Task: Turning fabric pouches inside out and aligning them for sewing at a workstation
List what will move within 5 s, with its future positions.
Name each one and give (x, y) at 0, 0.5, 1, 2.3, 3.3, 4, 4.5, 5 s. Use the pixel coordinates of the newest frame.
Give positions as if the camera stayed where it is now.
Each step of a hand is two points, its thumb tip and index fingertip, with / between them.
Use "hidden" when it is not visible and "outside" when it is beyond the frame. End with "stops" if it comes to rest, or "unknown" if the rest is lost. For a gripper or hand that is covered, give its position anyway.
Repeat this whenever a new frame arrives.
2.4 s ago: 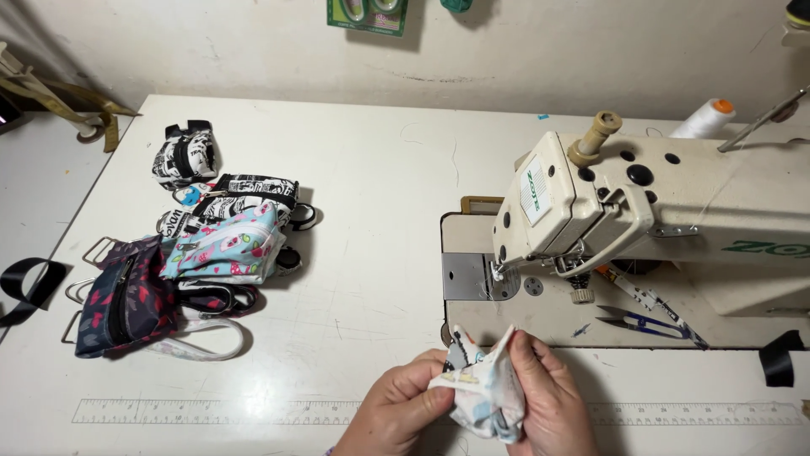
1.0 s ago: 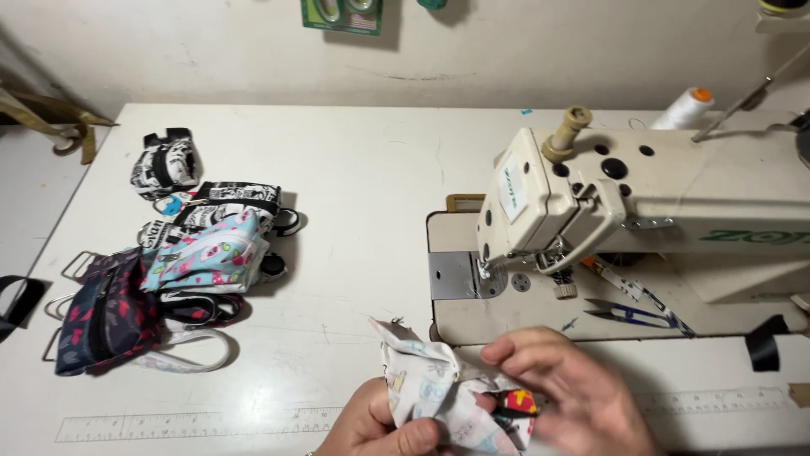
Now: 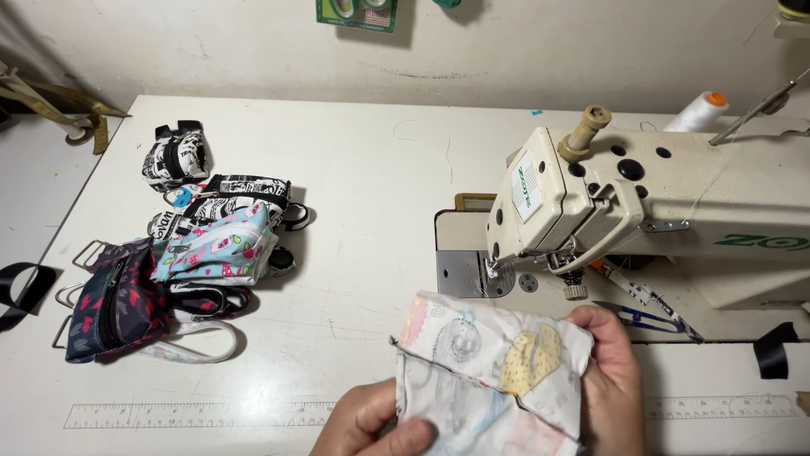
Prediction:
inside-out white cartoon-print fabric pouch: (491, 377) (481, 383) (490, 374) hidden (503, 364) (493, 381) (501, 402) (491, 405)
left hand: (428, 427)/(451, 427) (404, 455)/(396, 442) (386, 404)/(371, 434) unknown
right hand: (563, 345)/(563, 326) (537, 351)/(549, 322) (566, 352)/(599, 334) (583, 371)/(584, 338) (532, 378)/(548, 349) (504, 405)/(524, 386) outside/(531, 405) (522, 423)/(517, 356)

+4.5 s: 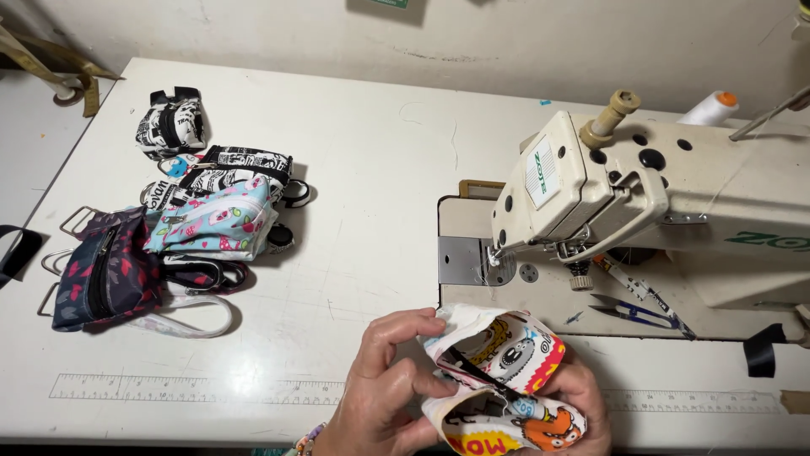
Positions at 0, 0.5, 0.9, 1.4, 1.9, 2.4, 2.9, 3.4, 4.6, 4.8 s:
inside-out white cartoon-print fabric pouch: (500, 384) (488, 387) (495, 391) (488, 381) (486, 375) (466, 346) (512, 347) (498, 366) (496, 374) (497, 377)
left hand: (457, 415)/(447, 392) (447, 436)/(450, 385) (442, 391)/(446, 381) (439, 372)/(435, 362) (478, 360)/(486, 354) (444, 321)/(457, 317) (475, 362)/(486, 347) (450, 353)/(458, 342) (490, 388)/(450, 333) (496, 389)/(499, 359)
right hand: (520, 450)/(527, 389) (514, 407)/(512, 342) (525, 433)/(520, 393) (537, 399)/(537, 375) (518, 368)/(556, 322) (479, 387)/(504, 320) (565, 328)/(557, 323) (548, 389)/(576, 369) (539, 377)/(524, 354) (550, 376)/(517, 356)

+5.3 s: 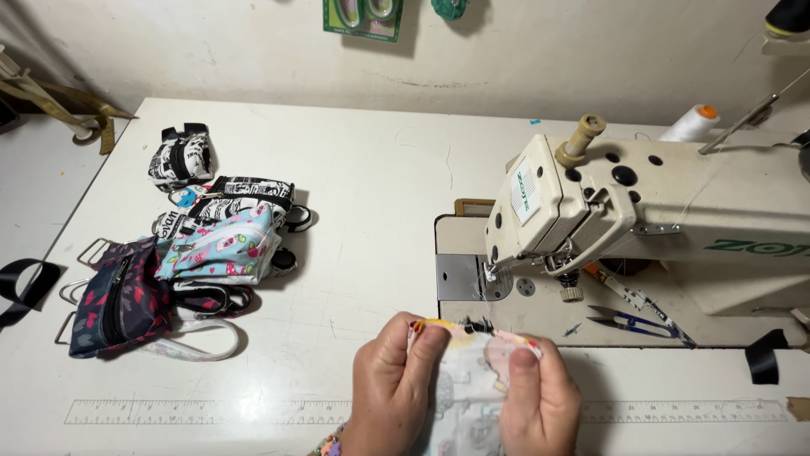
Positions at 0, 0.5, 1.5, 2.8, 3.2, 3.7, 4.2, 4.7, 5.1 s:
inside-out white cartoon-print fabric pouch: (471, 386) (456, 383) (451, 377) (498, 418) (504, 421) (491, 431) (498, 423) (521, 430) (526, 426)
left hand: (437, 329)/(442, 352) (462, 390)/(464, 370) (447, 441)/(447, 346) (506, 432)/(508, 412) (503, 448)/(512, 415) (475, 449)/(496, 420) (494, 432)/(499, 412) (506, 448)/(504, 438) (500, 444)/(511, 431)
right hand: (523, 350)/(496, 346) (466, 325)/(476, 309) outside/(523, 416) (535, 425)/(592, 430) (518, 425)/(571, 412) (549, 442)/(562, 443) (564, 420)/(556, 425) (573, 439)/(547, 407) (579, 429)/(565, 411)

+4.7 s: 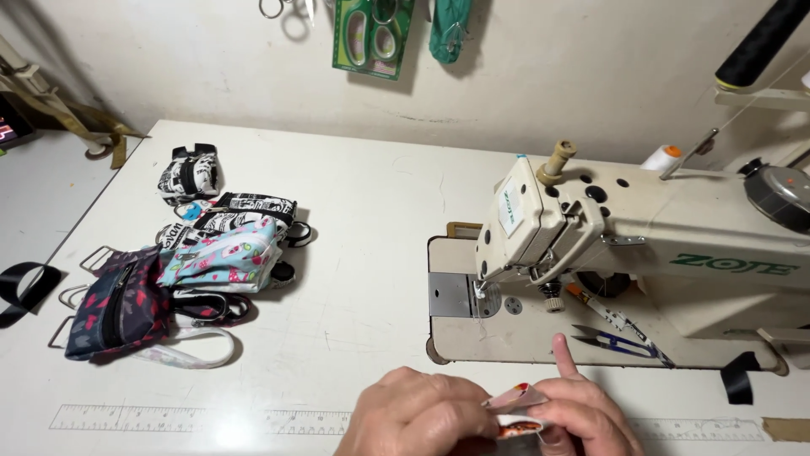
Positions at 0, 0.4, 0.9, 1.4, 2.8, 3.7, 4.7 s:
left hand: (494, 430)/(492, 424) (488, 432)/(499, 421) (514, 429)/(480, 418) (500, 421)/(467, 414) (504, 442)/(473, 438) (449, 438)/(447, 438) outside
right hand: (557, 430)/(533, 405) (564, 431)/(551, 415) (535, 416)/(547, 412) (517, 416)/(534, 410) (506, 445)/(511, 446) outside outside/(549, 434)

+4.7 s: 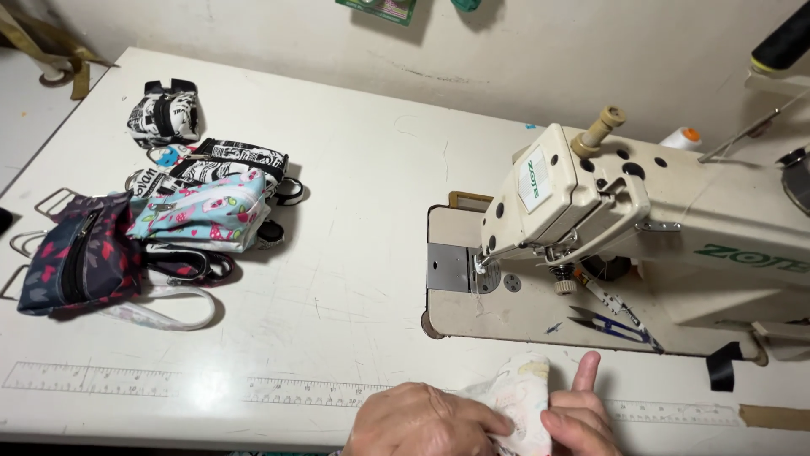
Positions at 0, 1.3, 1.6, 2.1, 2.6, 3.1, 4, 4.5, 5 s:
inside-out white cartoon-print fabric pouch: (516, 405) (497, 394) (498, 394) (503, 402) (492, 404) (490, 406) (513, 408) (498, 438) (484, 429)
left hand: (490, 455)/(491, 455) (495, 435)/(489, 426) (497, 439)/(504, 415) (480, 416)/(478, 428) (495, 419)/(476, 430) (483, 428)/(478, 443) (507, 418)/outside (497, 418)/outside (478, 388)/(483, 379)
right hand: (549, 437)/(547, 415) (543, 418)/(540, 394) (541, 422)/(535, 398) (539, 409)/(540, 399) (508, 428)/(493, 424) (510, 434)/outside (527, 440)/outside (511, 444)/outside (498, 434)/(522, 444)

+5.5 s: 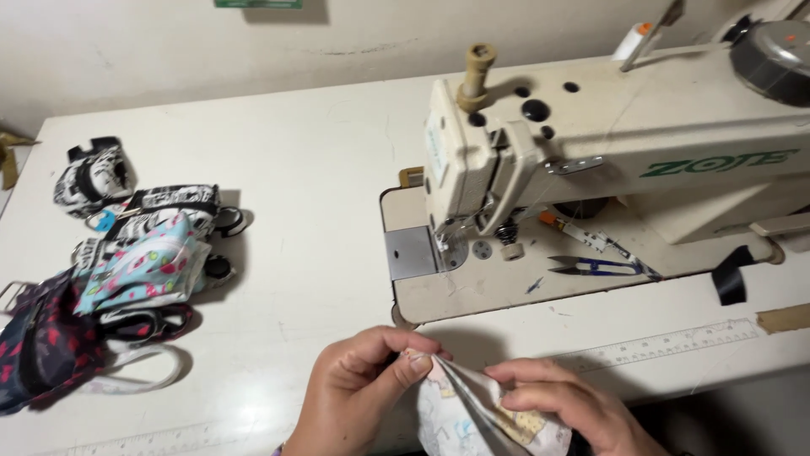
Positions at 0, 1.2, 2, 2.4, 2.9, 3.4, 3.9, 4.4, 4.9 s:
inside-out white cartoon-print fabric pouch: (481, 412) (464, 337) (466, 325) (468, 322) (452, 335) (445, 336) (448, 335) (447, 335) (453, 338)
left hand: (427, 361)/(436, 352) (431, 293)/(436, 284) (436, 301)/(442, 296) (440, 306)/(446, 298) (440, 311)/(448, 310) (435, 308)/(445, 308) (439, 311)/(445, 307) (443, 316)/(446, 307) (448, 332)/(456, 318)
right hand: outside/(503, 409) (564, 224)/(562, 216) (481, 347)/(506, 373) (481, 344)/(521, 364) (480, 353)/(477, 340) (472, 358)/(463, 329) (466, 346)/(464, 309) (470, 337)/(475, 335) (480, 319)/(486, 332)

